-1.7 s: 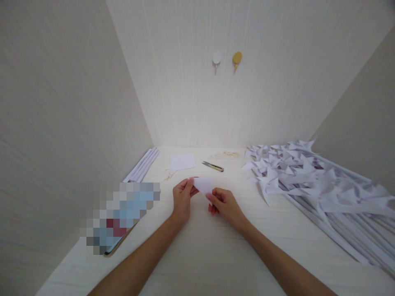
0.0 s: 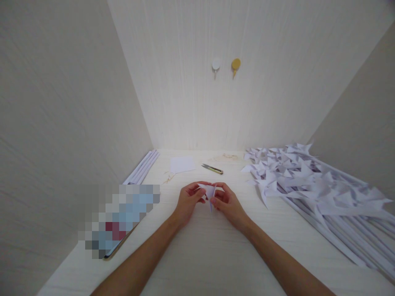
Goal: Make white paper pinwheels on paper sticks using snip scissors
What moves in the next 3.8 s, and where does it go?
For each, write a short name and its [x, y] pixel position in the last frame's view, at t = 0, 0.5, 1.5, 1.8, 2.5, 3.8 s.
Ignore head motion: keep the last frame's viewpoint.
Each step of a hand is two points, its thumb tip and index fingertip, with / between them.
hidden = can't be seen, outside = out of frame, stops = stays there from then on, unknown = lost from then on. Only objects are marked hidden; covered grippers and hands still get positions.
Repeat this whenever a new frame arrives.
creased white paper square: [209, 193] [206, 191] [210, 193] [208, 197] [210, 198] [205, 185]
left hand: [207, 189]/[209, 184] [193, 179]/[197, 180] [201, 187]/[202, 184] [207, 190]/[204, 186] [208, 191]/[207, 188] [198, 183]/[193, 176]
right hand: [209, 198]/[212, 188] [212, 196]/[208, 185] [222, 185]/[219, 188] [219, 188]/[212, 191] [216, 192]/[214, 191] [222, 185]/[223, 196]

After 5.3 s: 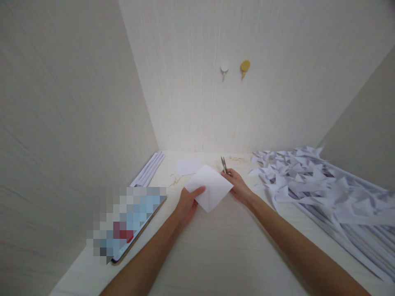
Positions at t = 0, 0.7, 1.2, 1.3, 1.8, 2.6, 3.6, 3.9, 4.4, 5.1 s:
creased white paper square: [209, 187] [211, 201] [211, 194] [210, 194] [212, 197] [216, 186] [208, 186] stops
snip scissors: [224, 166] [233, 189] [243, 190] [245, 192] [233, 194] [235, 189] [225, 192] [225, 192] [224, 192] [222, 191]
left hand: [206, 187]/[203, 179] [216, 191]/[222, 193] [215, 190]/[217, 194] [215, 189]/[217, 194] [216, 190]/[221, 196] [224, 185]/[222, 187] [217, 184]/[216, 186] stops
right hand: [220, 174]/[219, 175] [216, 194]/[222, 197] [225, 196]/[227, 197] [224, 193]/[223, 196] [215, 195]/[222, 201] [230, 184]/[226, 196] [223, 188]/[223, 202] stops

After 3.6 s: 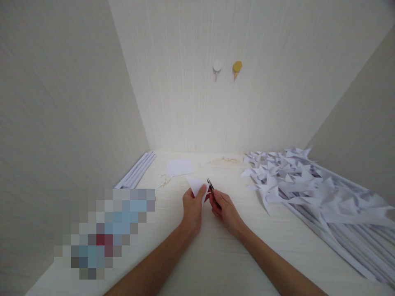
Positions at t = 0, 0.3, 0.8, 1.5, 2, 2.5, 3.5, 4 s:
creased white paper square: [198, 187] [198, 187] [198, 186] [198, 187] [198, 187] [197, 186] [205, 188] [215, 185]
snip scissors: [214, 193] [214, 193] [213, 193] [211, 191] [211, 191] [212, 191] [227, 187] [234, 187]
left hand: [207, 185]/[206, 187] [207, 185]/[206, 186] [206, 184]/[207, 186] [206, 185]/[206, 186] [206, 185]/[206, 186] [206, 185]/[206, 186] [215, 188]/[214, 192] [209, 183]/[214, 195]
right hand: [213, 189]/[213, 203] [213, 189]/[213, 204] [212, 189]/[213, 204] [211, 189]/[212, 205] [212, 189]/[212, 205] [212, 189]/[211, 205] [215, 189]/[217, 190] [220, 187]/[224, 193]

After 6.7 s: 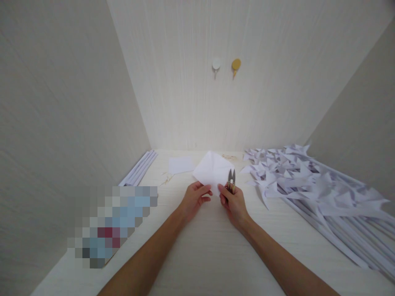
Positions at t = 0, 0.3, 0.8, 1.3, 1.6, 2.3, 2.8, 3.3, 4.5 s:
creased white paper square: [213, 171] [205, 168] [200, 167] [195, 167] stops
snip scissors: [231, 183] [230, 182] [218, 200] [216, 194] [215, 195] [214, 195] stops
left hand: [210, 184]/[209, 184] [211, 185]/[207, 188] [208, 182]/[206, 184] [203, 178]/[202, 182] stops
right hand: [218, 184]/[225, 194] [220, 182]/[218, 189] [216, 186]/[214, 201] [215, 187]/[213, 203] stops

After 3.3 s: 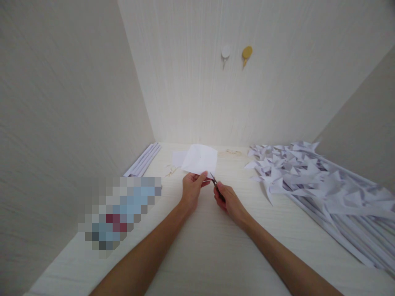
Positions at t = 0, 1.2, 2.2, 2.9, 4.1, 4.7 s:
creased white paper square: [201, 160] [201, 160] [203, 160] [208, 162] [208, 165] [209, 166]
left hand: [207, 172]/[206, 175] [208, 172]/[206, 175] [213, 174]/[211, 178] [216, 178]/[215, 178] [208, 173]/[206, 170] [210, 174]/[208, 171]

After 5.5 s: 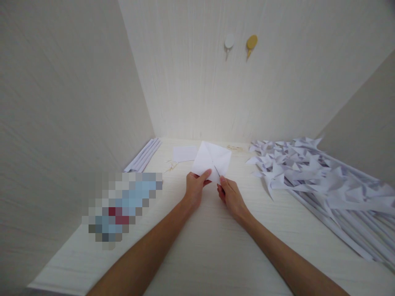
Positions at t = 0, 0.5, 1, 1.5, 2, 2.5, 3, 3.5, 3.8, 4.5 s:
creased white paper square: [212, 161] [206, 162] [201, 157] [195, 149] [188, 151] [196, 153] stops
left hand: [212, 170]/[210, 167] [200, 163]/[199, 163] [195, 161]/[196, 168] [203, 164]/[203, 170] [202, 163]/[205, 168] [207, 167]/[208, 174] stops
right hand: [220, 174]/[220, 192] [219, 176]/[221, 193] [227, 173]/[220, 182] [221, 176]/[213, 181] [217, 178]/[211, 183] stops

